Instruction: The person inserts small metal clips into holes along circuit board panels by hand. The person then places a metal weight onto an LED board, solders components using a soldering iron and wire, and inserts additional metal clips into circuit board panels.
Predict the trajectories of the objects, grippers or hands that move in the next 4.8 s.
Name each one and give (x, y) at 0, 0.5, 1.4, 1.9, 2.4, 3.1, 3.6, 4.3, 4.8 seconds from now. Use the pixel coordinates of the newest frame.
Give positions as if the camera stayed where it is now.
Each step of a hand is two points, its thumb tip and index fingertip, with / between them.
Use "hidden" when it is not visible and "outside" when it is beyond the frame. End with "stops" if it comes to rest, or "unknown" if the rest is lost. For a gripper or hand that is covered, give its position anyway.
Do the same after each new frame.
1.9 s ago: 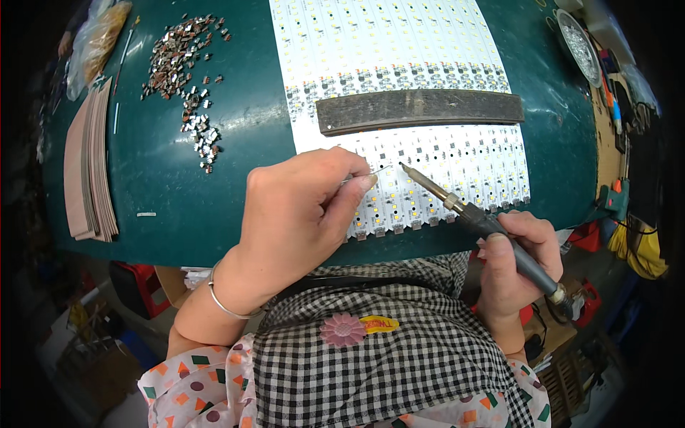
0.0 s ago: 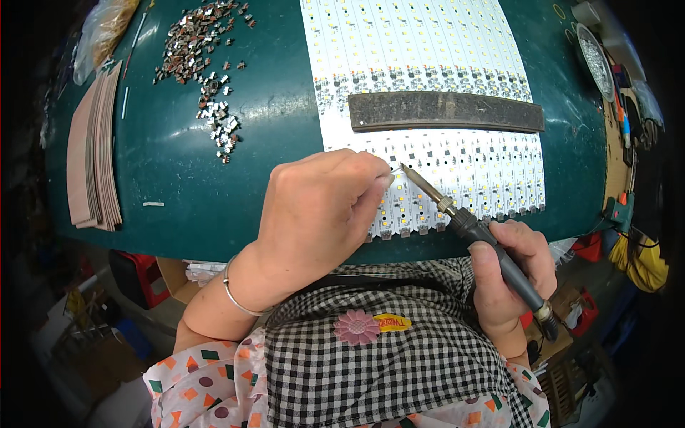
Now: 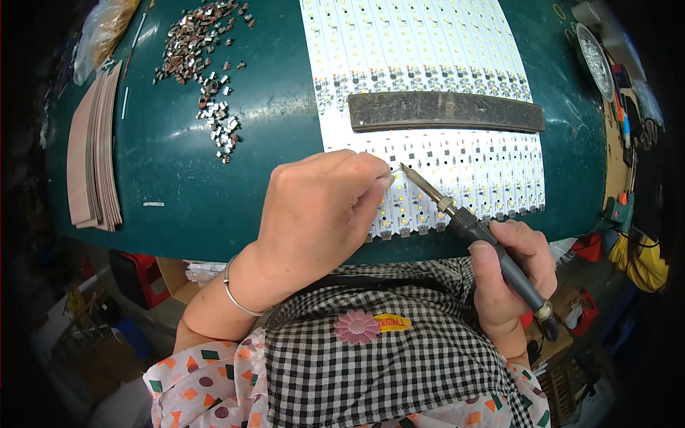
soldering iron: (475, 232) (640, 157) (461, 232) (458, 230) (471, 223) (486, 216) (444, 234) (436, 235) (447, 235)
solder wire: (394, 171) (373, 175) (374, 173) (379, 174) (371, 176) (322, 179) (355, 176) (358, 177) (315, 176)
left hand: (373, 177)/(381, 173) (346, 173)/(351, 169) (353, 182)/(350, 183) (360, 178)/(363, 175) (353, 184)/(352, 182) (325, 177)/(322, 174) (336, 186)/(334, 187) (342, 183)/(344, 181) (305, 177)/(296, 183)
right hand: (466, 246)/(495, 225) (639, 151)/(638, 139) (452, 240)/(477, 223) (451, 243)/(479, 224) (471, 237)/(494, 221) (486, 244)/(513, 219) (437, 252)/(470, 226) (429, 256)/(461, 230) (445, 260)/(482, 227)

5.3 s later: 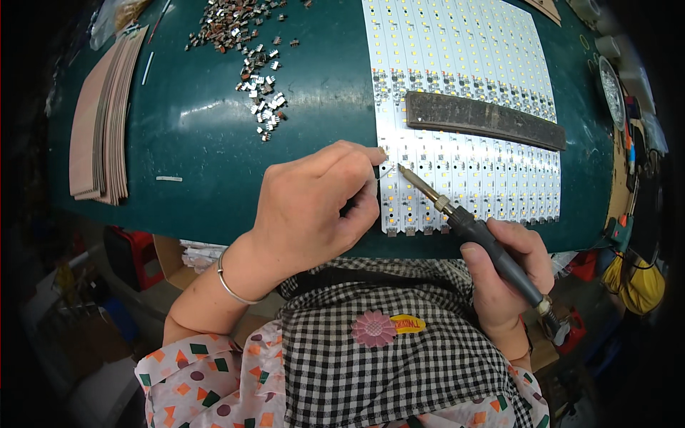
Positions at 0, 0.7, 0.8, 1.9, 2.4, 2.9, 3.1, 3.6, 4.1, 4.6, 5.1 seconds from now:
soldering iron: (471, 230) (463, 231) (463, 231) (625, 161) (616, 125) (621, 144) stops
solder wire: (385, 174) (387, 173) (387, 173) (358, 178) (203, 250) hidden hidden hidden hidden hidden hidden
dark metal weight bar: (488, 118) (488, 118) (488, 118) (488, 118) (488, 118) (488, 118) (484, 118) (534, 121) (600, 180) stops
LED circuit board panel with clips: (471, 90) (471, 90) (471, 90) (471, 90) (471, 90) (471, 90) (471, 90) (471, 90) (471, 90) (527, 38) (475, 266)
left hand: (358, 189)/(362, 184) (367, 183)/(368, 182) (367, 183)/(368, 182) (342, 189)/(339, 191) (102, 223)/(96, 222) (341, 138)/(319, 63) (384, 132)/(364, 71) (386, 140)/(364, 74) (375, 115)/(342, 62) (364, 74)/(350, 43) (376, 183)/(372, 167)
right hand: (454, 252)/(487, 227) (445, 254)/(480, 230) (446, 256)/(479, 231) (615, 140)/(617, 136) (620, 135)/(611, 113) (583, 127)/(578, 112) (532, 149)/(544, 125) (514, 133)/(530, 112) (552, 160)/(562, 147) (598, 141)/(595, 151) (540, 182)/(559, 178)

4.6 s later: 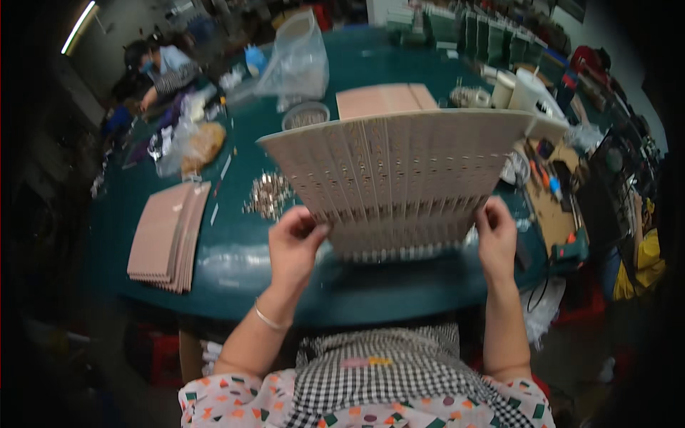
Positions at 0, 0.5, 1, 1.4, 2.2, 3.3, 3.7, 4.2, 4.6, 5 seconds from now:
LED circuit board panel with clips: (398, 187) (411, 315) (415, 326) (416, 331) (387, 211) (424, 258) (424, 258) (423, 258) (433, 257) (440, 265)
left hand: (329, 230)/(322, 219) (337, 273)/(333, 265) (336, 275)/(331, 265) (338, 267)/(335, 245) (362, 274)/(371, 263) (358, 261)/(340, 224) (362, 263)/(345, 224) (366, 263)/(352, 233) (351, 261)/(338, 234) (347, 263)/(333, 236)
right hand: (476, 209)/(477, 216) (464, 259)/(474, 249) (470, 264)/(479, 251) (466, 262)/(477, 250) (426, 291)/(429, 283) (513, 281)/(508, 266) (511, 286)/(511, 264) (509, 290)/(511, 264) (505, 289)/(502, 267) (491, 282)/(498, 268)

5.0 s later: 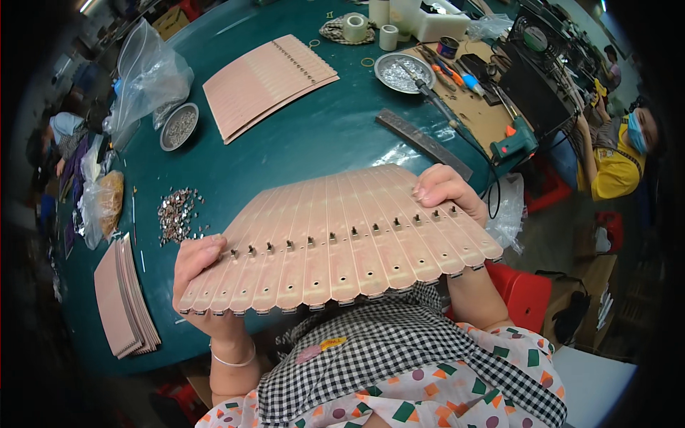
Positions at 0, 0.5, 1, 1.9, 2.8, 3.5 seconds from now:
LED circuit board panel with clips: (340, 230) (355, 229) (354, 226) (314, 238) (265, 250) (251, 68)
left hand: (236, 272)/(212, 248) (240, 270)/(213, 250) (258, 287)/(224, 259) (273, 277)/(231, 244) (226, 289)/(163, 249) (114, 319)/(95, 317)
right hand: (420, 223)/(422, 202) (422, 227)/(436, 201) (448, 211)/(452, 184) (479, 210)/(466, 175) (426, 207)/(396, 207) (270, 88)/(268, 82)

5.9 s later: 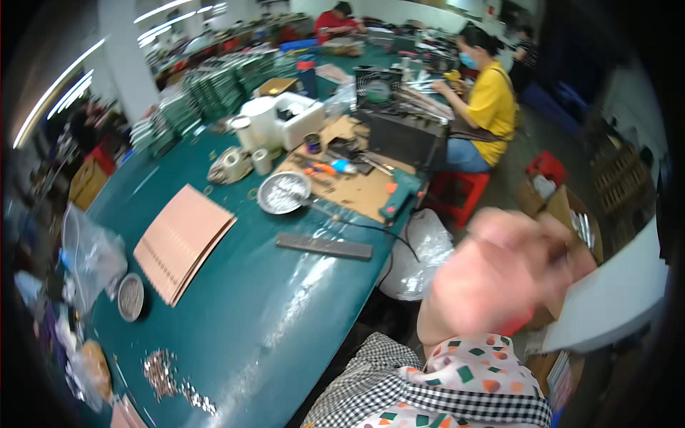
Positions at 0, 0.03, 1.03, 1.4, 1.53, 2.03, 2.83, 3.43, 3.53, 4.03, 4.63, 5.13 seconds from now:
dark metal weight bar: (324, 247) (324, 247) (320, 243) (288, 313) (280, 343) hidden hidden hidden hidden hidden hidden hidden
pink circuit board panel: (123, 415) (122, 410) outside (78, 394) (97, 362) (261, 322) (254, 313) stops
left hand: outside (133, 427)/(117, 425) (193, 423)/(171, 412) (203, 407)/(179, 391) (207, 399)/(182, 381) (237, 381)/(223, 369) (252, 381)/(227, 365) (235, 385)/(221, 375) (197, 374)/(190, 367) (177, 360)/(174, 360) (254, 353)/(233, 334) (180, 329)/(167, 317)
right hand: (533, 322)/(590, 260) (513, 255)/(564, 191) (322, 252)/(323, 241) (290, 322)/(284, 313) (282, 349)/(277, 344) (320, 304)/(308, 290) (312, 292)/(306, 267) (320, 294)/(312, 277) (320, 290)/(311, 274) (315, 290)/(305, 280) (265, 350)/(256, 345) (289, 303)/(288, 299)

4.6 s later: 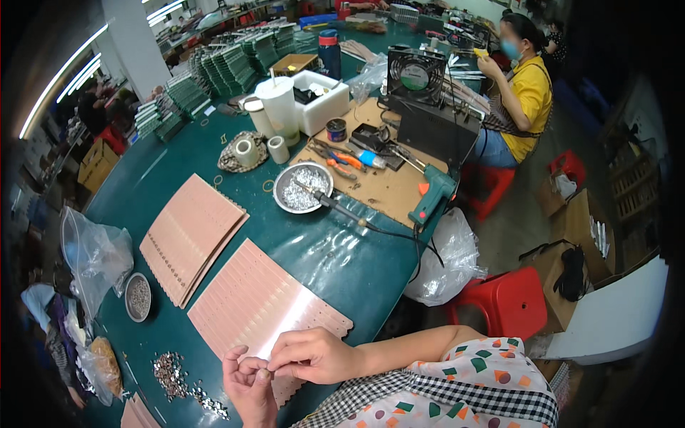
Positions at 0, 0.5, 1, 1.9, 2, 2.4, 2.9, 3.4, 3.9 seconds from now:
handful of small metal clips: hidden hidden hidden hidden hidden (227, 380) (276, 379) (277, 380) (296, 381)
left hand: (267, 368)/(245, 346) (190, 337)/(176, 324) (181, 350)/(173, 345) (180, 357)/(175, 358) (180, 356)/(176, 358) (216, 376)/(219, 377) (277, 378)/(278, 376) (276, 377)/(279, 375) (307, 377)/(283, 358)
right hand: (281, 371)/(271, 366) (306, 320)/(305, 316) (332, 294)/(333, 291) (333, 298)/(334, 292) (336, 298)/(336, 294) (338, 301)/(337, 297) (336, 298)/(331, 294) (334, 299)/(330, 299) (313, 382)/(304, 374)

